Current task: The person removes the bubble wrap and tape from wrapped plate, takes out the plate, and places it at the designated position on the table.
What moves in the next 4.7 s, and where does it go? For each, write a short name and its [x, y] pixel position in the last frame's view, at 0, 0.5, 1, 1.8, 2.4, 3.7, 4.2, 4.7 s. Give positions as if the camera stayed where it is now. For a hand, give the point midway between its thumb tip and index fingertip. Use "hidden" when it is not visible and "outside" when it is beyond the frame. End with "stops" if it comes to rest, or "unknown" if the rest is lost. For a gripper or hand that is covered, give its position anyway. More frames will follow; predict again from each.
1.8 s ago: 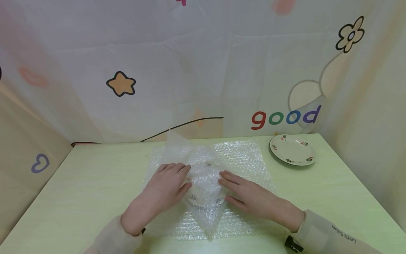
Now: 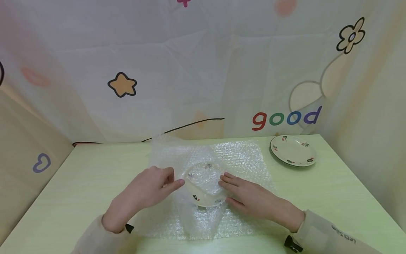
left hand: [182, 181] [181, 182] [176, 192] [168, 199] [179, 189] unknown

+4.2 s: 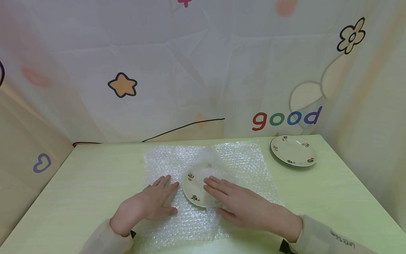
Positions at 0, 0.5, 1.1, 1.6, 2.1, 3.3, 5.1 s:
clear bubble wrap sheet: [198, 190] [198, 191] [198, 190] [199, 191] [200, 191] [203, 191] [206, 190]
right hand: [212, 194] [204, 203] [203, 202] [207, 193] [212, 185] [226, 168] [237, 180]

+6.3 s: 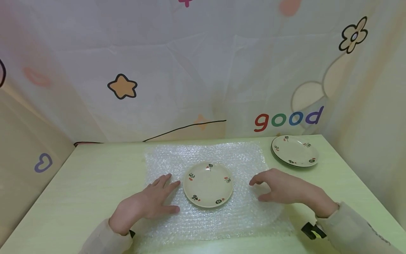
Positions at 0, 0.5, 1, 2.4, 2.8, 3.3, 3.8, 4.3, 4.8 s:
right hand: [252, 190] [253, 194] [253, 195] [244, 181] [233, 174] [229, 173] [231, 167] [226, 166] [224, 167]

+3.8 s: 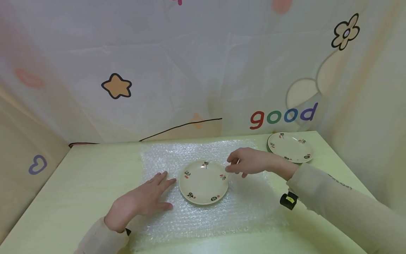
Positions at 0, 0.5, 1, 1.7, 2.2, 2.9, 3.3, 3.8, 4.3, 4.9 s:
cream plate with floral rim: [204, 182] [204, 182] [204, 182] [207, 182] [214, 173] [234, 156] [245, 153] [264, 148] [282, 145] [291, 144]
right hand: [227, 165] [221, 164] [220, 165] [224, 166] [233, 161] [252, 152] [263, 151] [281, 149] [298, 149] [304, 149]

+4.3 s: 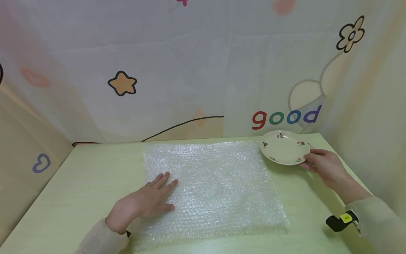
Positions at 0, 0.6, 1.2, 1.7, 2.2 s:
cream plate with floral rim: [285, 147] [294, 147] stops
right hand: [300, 151] [307, 151] stops

